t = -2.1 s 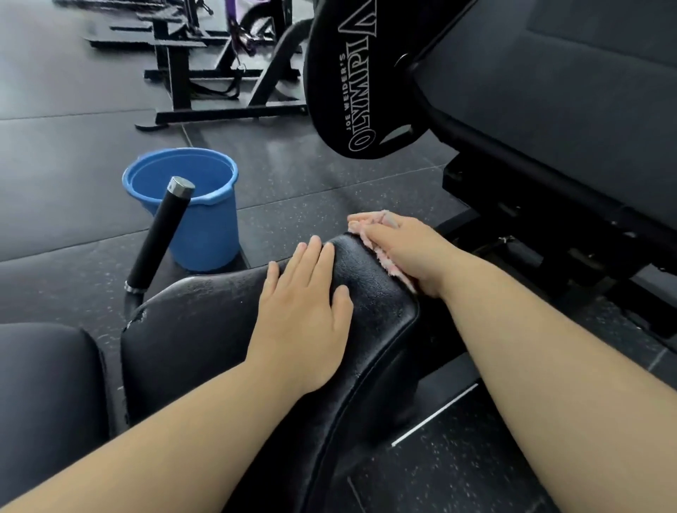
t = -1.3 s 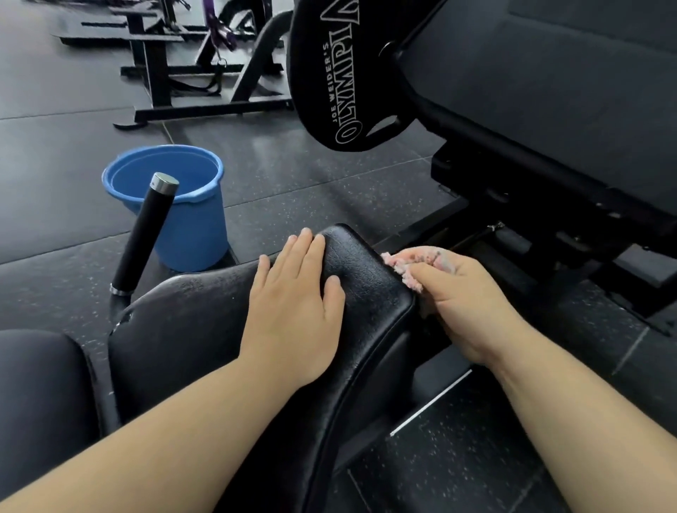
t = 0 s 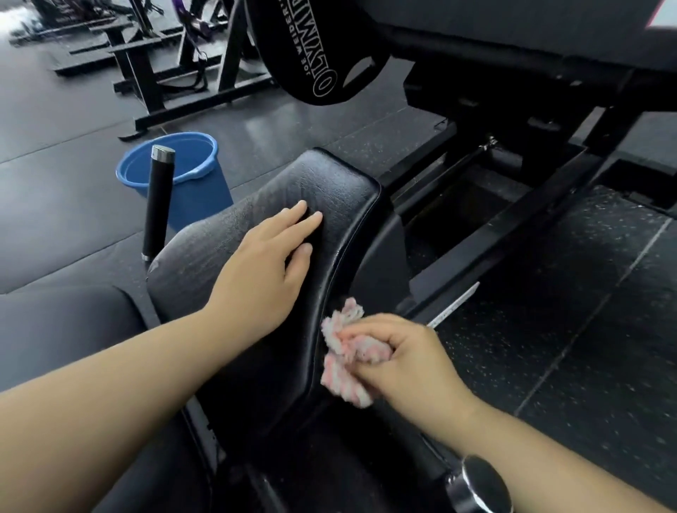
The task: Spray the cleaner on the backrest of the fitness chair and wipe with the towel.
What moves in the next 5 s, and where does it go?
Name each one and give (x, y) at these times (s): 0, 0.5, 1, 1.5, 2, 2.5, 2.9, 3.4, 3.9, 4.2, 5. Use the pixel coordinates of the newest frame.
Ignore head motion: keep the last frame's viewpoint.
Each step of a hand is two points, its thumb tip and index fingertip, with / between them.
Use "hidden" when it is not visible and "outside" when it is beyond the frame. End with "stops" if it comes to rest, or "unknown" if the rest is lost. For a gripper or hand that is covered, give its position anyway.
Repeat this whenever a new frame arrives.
pink and white towel: (347, 354) (346, 297) (364, 247) (353, 357) (334, 373) (303, 416) (253, 411) (249, 439) (232, 382) (224, 383) (177, 321)
left hand: (304, 245)/(317, 209) (300, 269)/(313, 232) (299, 282)/(319, 241) (362, 370)/(358, 329) (329, 404)/(316, 392) (257, 482)/(271, 461) (230, 455)/(238, 469) outside (230, 381)/(212, 366) (231, 406)/(196, 378) (182, 349)/(167, 347)
right hand: (340, 357)/(330, 356) (340, 306)/(333, 303) (351, 257)/(349, 257) (405, 288)/(357, 299) (362, 287)/(340, 311) (365, 261)/(346, 293) (361, 265)/(344, 294) (361, 267)/(343, 296) (256, 285)/(248, 251) (235, 290)/(223, 250) (226, 297)/(215, 254)

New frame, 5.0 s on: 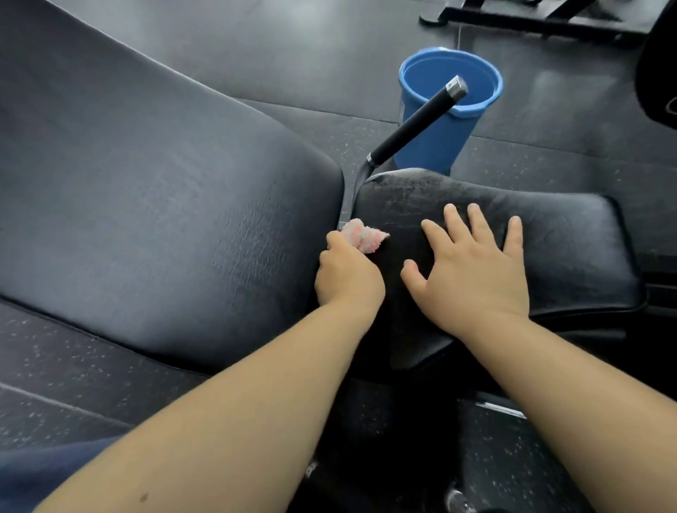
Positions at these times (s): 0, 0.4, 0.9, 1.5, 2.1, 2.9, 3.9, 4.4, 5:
pink and white towel: (362, 237) (366, 267) (344, 285) (346, 311) (357, 245) (392, 158) (471, 167) (443, 158) (449, 167)
left hand: (350, 259)/(342, 247) (333, 275)/(328, 259) (315, 313)/(331, 302) (326, 305)/(332, 299) (336, 208)/(346, 201) (390, 155)/(402, 159) (477, 163)/(467, 174) (450, 160)/(439, 176) (459, 161)/(439, 183)
right hand: (407, 257)/(426, 215) (408, 255)/(427, 213) (409, 255)/(426, 214) (408, 258)/(426, 223) (410, 263)/(429, 235) (421, 225)/(432, 215) (472, 203)/(487, 202) (470, 204)/(484, 200) (470, 205)/(485, 193)

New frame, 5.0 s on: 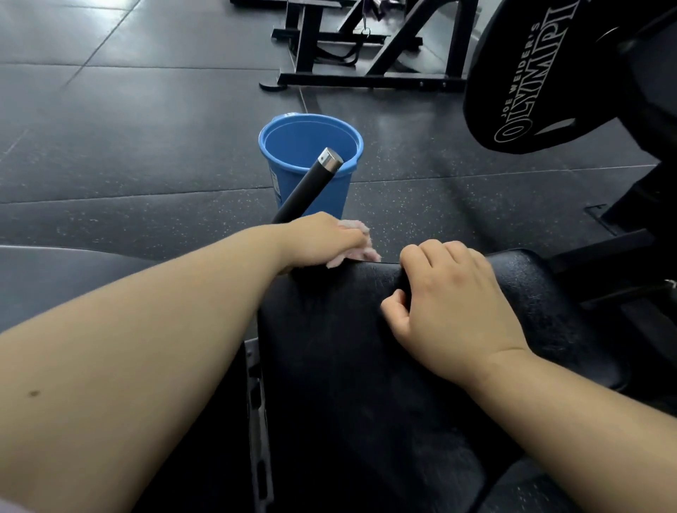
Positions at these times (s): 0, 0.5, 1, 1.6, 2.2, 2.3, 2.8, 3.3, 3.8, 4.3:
pink and white towel: (354, 245) (356, 238) (336, 269) (345, 247) (391, 251) (347, 256) (401, 246) (464, 236) (503, 237) (608, 346)
left hand: (362, 237)/(350, 265) (368, 248)/(370, 243) (330, 258)/(347, 232) (290, 271)/(305, 247) (306, 257)/(322, 244) (303, 257)/(315, 242) (330, 254)/(323, 258) (342, 263)/(354, 261) (397, 295)/(391, 250) (406, 301)/(391, 251)
right hand: (400, 294)/(413, 280) (401, 289)/(405, 243) (334, 244)/(332, 236) (337, 247)/(321, 242) (386, 249)/(384, 264) (342, 252)/(332, 255) unknown

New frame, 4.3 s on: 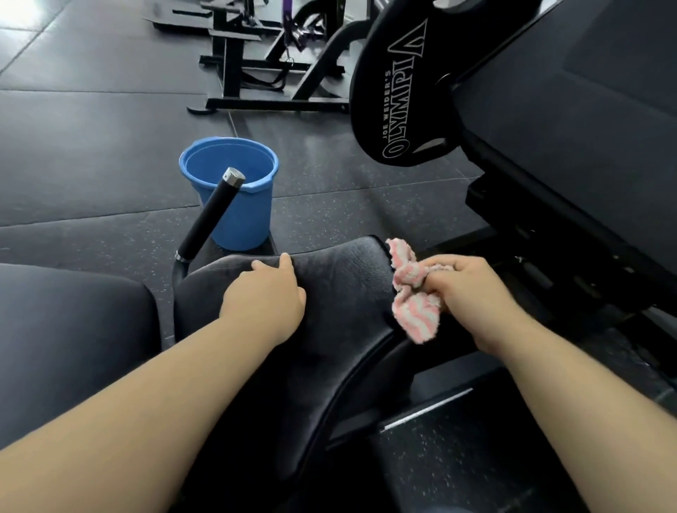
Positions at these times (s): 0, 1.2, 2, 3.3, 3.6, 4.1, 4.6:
pink and white towel: (414, 292) (424, 256) (194, 351) (271, 367) (349, 331) (268, 294) (227, 319)
left hand: (292, 282)/(282, 246) (290, 281)/(284, 243) (167, 313)/(193, 290) (224, 321)/(241, 297) (368, 358)/(356, 302) (279, 296)/(270, 296) (239, 315)/(239, 310)
right hand: (419, 282)/(403, 281) (418, 263)/(407, 270) (197, 383)/(190, 360) (271, 390)/(251, 370) (353, 377)/(342, 249) (342, 284)/(336, 270) (352, 279)/(345, 273)

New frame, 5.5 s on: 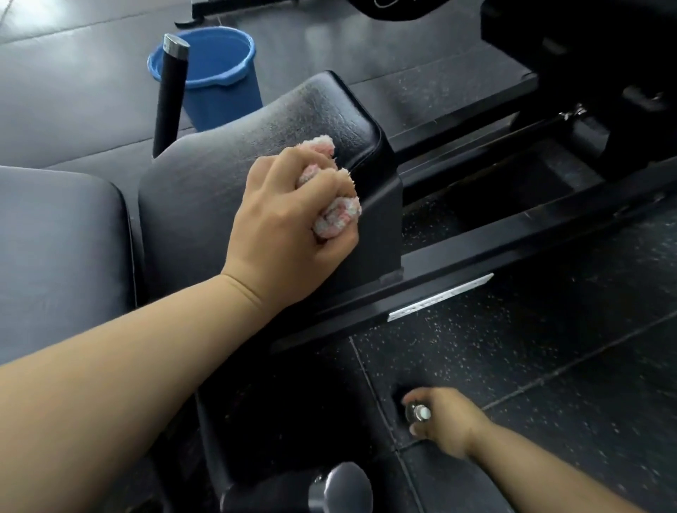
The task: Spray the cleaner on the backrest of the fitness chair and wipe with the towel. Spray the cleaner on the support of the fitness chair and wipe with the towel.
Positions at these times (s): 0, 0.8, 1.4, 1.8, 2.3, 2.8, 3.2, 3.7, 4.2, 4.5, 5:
pink and white towel: (332, 196) (335, 116) (219, 143) outside hidden hidden hidden hidden hidden hidden hidden
small clear spray bottle: (418, 414) (427, 189) outside hidden hidden hidden hidden hidden hidden hidden hidden
left hand: (344, 210)/(343, 195) (344, 104)/(335, 115) (225, 145)/(238, 115) outside unknown
right hand: (409, 421)/(401, 394) (442, 210)/(442, 225) (365, 27)/(369, 28) (114, 123)/(135, 78) unknown

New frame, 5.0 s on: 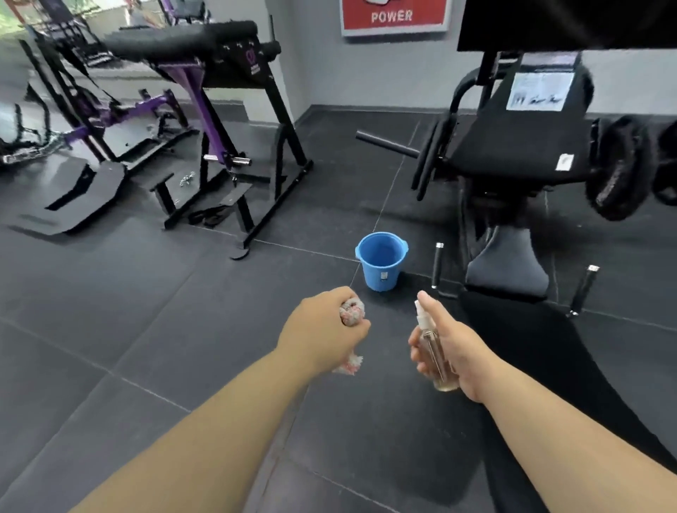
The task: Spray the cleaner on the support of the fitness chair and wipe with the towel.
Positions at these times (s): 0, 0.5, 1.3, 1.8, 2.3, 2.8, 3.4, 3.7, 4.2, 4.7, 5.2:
pink and white towel: (351, 325) (408, 238) (416, 264) (428, 290) (427, 290) (426, 290) (423, 288) (424, 277) (425, 265) (421, 275) (422, 289)
small clear spray bottle: (436, 350) (443, 268) (438, 281) (443, 302) (444, 304) (444, 305) (434, 302) (434, 289) (432, 272) (430, 291) (444, 306)
left hand: (362, 315)/(353, 317) (410, 237)/(409, 234) (426, 262)/(420, 264) (441, 287)/(436, 286) (440, 286)/(431, 287) (440, 287)/(437, 288) (434, 288)/(435, 286) (431, 271)/(434, 273) (431, 258)/(433, 260) (428, 269)/(429, 272) (428, 287)/(428, 289)
right hand: (414, 292)/(414, 343) (445, 239)/(431, 254) (452, 268)/(436, 277) (453, 288)/(440, 297) (455, 290)/(443, 298) (457, 294)/(444, 300) (440, 287)/(430, 297) (439, 274)/(430, 285) (435, 255)/(428, 269) (434, 277)/(426, 288) (454, 293)/(443, 300)

